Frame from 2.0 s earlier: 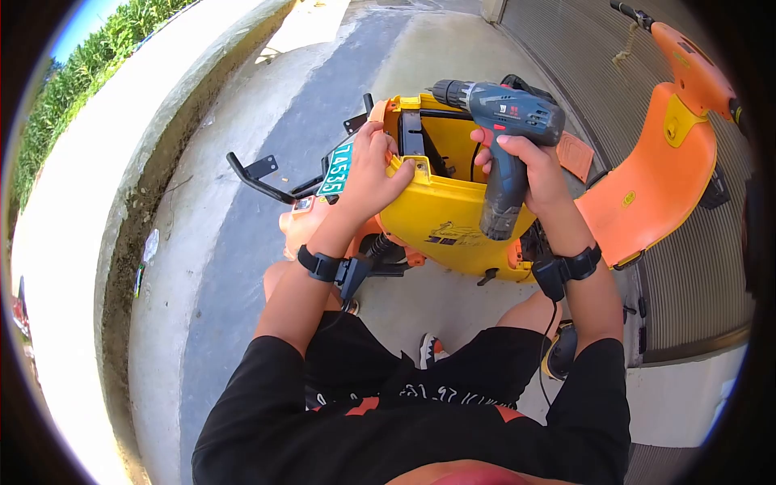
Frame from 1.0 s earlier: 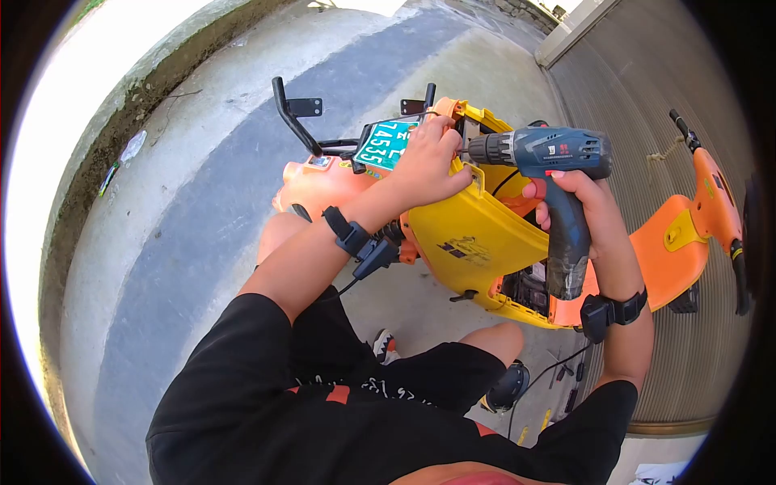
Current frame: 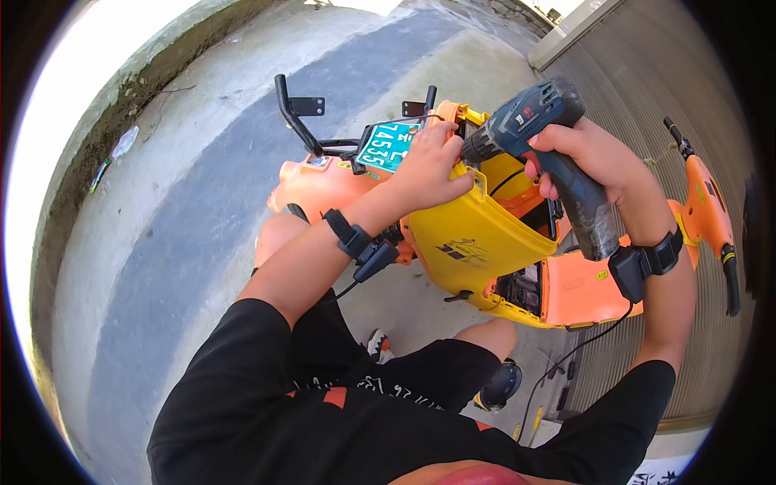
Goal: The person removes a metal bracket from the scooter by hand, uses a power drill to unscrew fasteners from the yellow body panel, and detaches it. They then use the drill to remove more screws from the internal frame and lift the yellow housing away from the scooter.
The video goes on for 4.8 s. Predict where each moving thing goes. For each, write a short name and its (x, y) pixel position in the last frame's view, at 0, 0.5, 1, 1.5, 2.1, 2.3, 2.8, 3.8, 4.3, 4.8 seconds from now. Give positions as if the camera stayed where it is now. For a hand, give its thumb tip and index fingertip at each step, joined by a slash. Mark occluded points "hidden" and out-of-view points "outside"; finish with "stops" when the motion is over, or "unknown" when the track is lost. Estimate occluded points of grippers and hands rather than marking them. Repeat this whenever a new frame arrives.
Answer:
blue cordless drill: (536, 133) (536, 125) (546, 133) (557, 151) (553, 144) (549, 140) (542, 131) (586, 160) (569, 191) (571, 190)
left hand: (467, 176)/(456, 150) (469, 176)/(458, 150) (470, 174)/(458, 152) (471, 171)/(458, 152) (470, 170)/(453, 153) (470, 171)/(453, 154) (470, 172)/(455, 153) (470, 170)/(462, 158) (468, 164)/(458, 155) (464, 155)/(454, 146)
right hand: (538, 139)/(529, 145) (530, 132)/(524, 138) (546, 145)/(536, 146) (555, 160)/(540, 157) (550, 153)/(534, 149) (546, 149)/(532, 150) (539, 141)/(532, 147) (589, 165)/(571, 159) (568, 194)/(566, 177) (572, 194)/(562, 175)

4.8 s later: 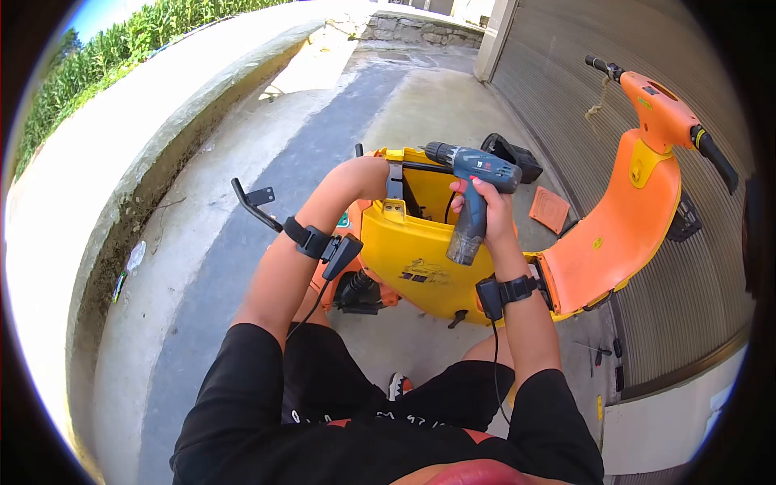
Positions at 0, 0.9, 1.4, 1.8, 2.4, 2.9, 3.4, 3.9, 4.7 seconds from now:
blue cordless drill: (479, 176) (483, 178) (481, 177) (468, 171) (408, 124) (402, 121) (401, 120) (397, 109) (393, 103)
small metal screws: hidden hidden (352, 157) (331, 164) hidden hidden hidden hidden hidden
left hand: (380, 191)/(372, 187) (385, 198)/(378, 193) (345, 155)/(353, 156) (325, 161)/(331, 159) (326, 158)/(338, 161) (329, 157)/(340, 160) stops
right hand: (478, 179)/(468, 167) (482, 182)/(471, 175) (481, 181)/(470, 174) (467, 173)/(457, 169) (399, 119)/(402, 133) (391, 120)/(397, 134) (390, 119)/(397, 130) (381, 109)/(391, 123) (370, 90)/(385, 108)

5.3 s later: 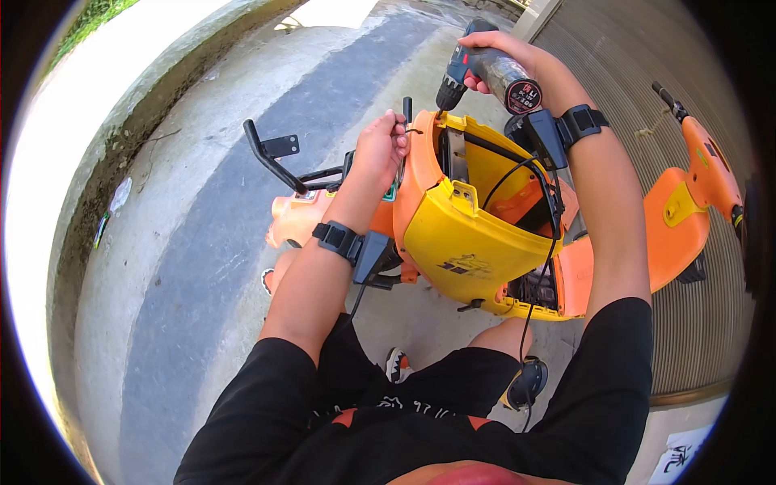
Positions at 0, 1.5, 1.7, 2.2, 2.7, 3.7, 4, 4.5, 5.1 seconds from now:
blue cordless drill: (480, 63) (473, 74) (475, 75) (473, 73) (470, 72) (462, 67) (481, 70) (488, 76) (543, 179)
right hand: (460, 43)/(467, 64) (449, 56)/(458, 76) (450, 57)/(460, 78) (451, 57)/(461, 75) (446, 54)/(458, 76) (436, 53)/(449, 73) (460, 49)/(465, 75) (474, 56)/(477, 77) (572, 186)/(532, 165)

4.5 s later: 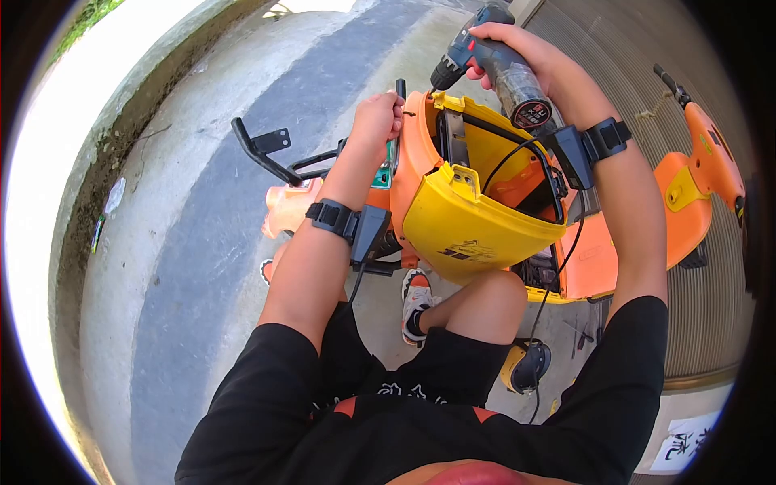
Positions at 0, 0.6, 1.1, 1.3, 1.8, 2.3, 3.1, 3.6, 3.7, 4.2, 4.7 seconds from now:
blue cordless drill: (487, 55) (549, 163) (567, 216) (568, 217) (569, 216) (561, 214) (559, 217) (560, 216) (563, 218) (557, 224) (611, 300)
left hand: (394, 92)/(401, 102) (385, 95)/(389, 100) (414, 99)/(405, 87) (437, 110)/(429, 86) (431, 108)/(425, 94) (431, 105)/(428, 91) (429, 99)/(424, 90) (437, 74)/(425, 75) (432, 49)/(427, 59) (431, 275)/(441, 278) (549, 280)/(544, 287)
right hand: (473, 34)/(475, 56) (579, 172)/(536, 149) (578, 224)/(561, 191) (572, 232)/(559, 198) (576, 224)/(559, 201) (564, 222)/(551, 199) (562, 223)/(548, 201) (562, 224)/(549, 200) (565, 226)/(552, 201) (558, 233)/(546, 206) (620, 308)/(617, 278)

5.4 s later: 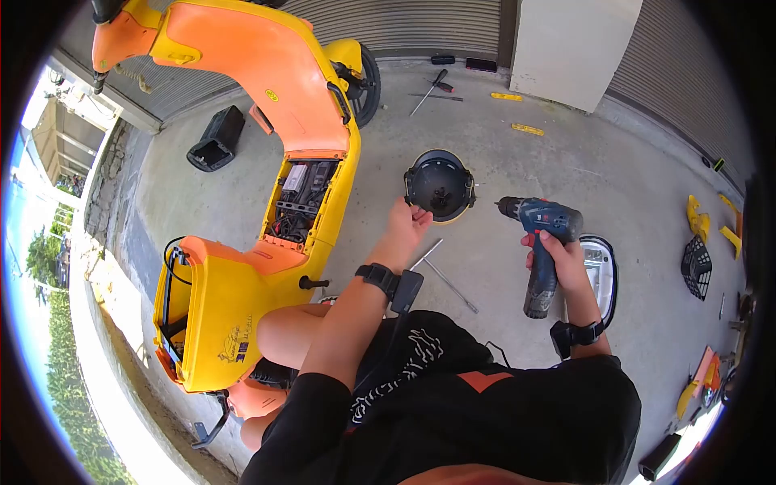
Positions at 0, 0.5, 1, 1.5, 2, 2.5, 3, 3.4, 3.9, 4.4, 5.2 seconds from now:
blue cordless drill: (546, 228) (513, 253) (464, 281) (301, 333) (256, 368) (248, 371) (241, 410) (280, 411) (268, 415) (280, 417) (284, 414)
orange plastic tail panel: (166, 361) (166, 361) (166, 361) (182, 375) (198, 373) (195, 384) (188, 381) stops
left hand: (400, 199)/(416, 207) (410, 164)/(419, 171) (318, 213)/(331, 203) (167, 376)/(168, 380) (170, 371)/(168, 366) (177, 388)/(172, 378) (178, 401)/(181, 391) (235, 402)/(246, 393) (228, 394)/(233, 392) (243, 391)/(245, 387) (249, 389)/(249, 385)
right hand: (541, 232)/(539, 208) (510, 262)/(504, 247) (463, 295)/(451, 274) (307, 331)/(296, 324) (259, 374)/(257, 363) (247, 376)/(248, 364) (255, 426)/(236, 402) (304, 416)/(258, 401) (292, 419)/(246, 398) (301, 427)/(278, 408) (305, 422)/(285, 400)

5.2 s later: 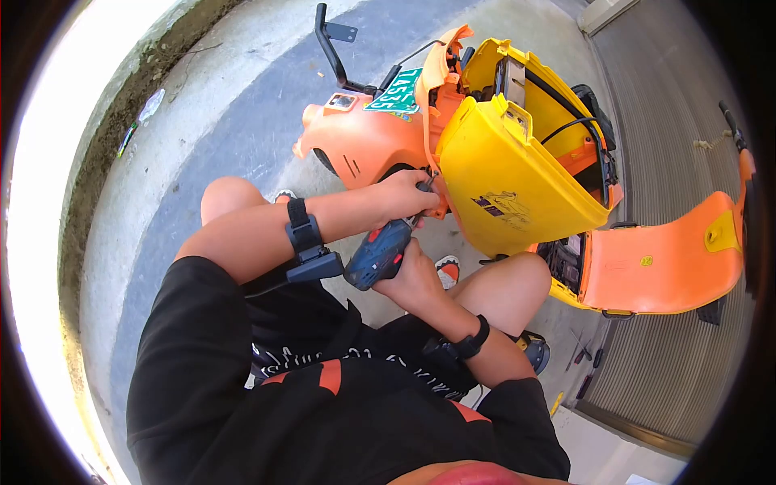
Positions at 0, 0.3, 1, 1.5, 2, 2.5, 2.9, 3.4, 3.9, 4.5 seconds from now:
left hand: (438, 206)/(436, 199) (436, 205)/(436, 196) (438, 205)/(436, 197) (436, 205)/(434, 198) (438, 200)/(432, 200) (439, 198)/(434, 196) (442, 197)/(436, 188) (435, 175)/(440, 185) stops
right hand: (372, 279)/(401, 246) (373, 277)/(401, 246) (373, 277)/(401, 244) (372, 278)/(399, 246) (368, 274)/(392, 243) (365, 273)/(389, 242) (351, 267)/(380, 236) (353, 268)/(378, 235) (354, 272)/(381, 238) (360, 276)/(387, 242)

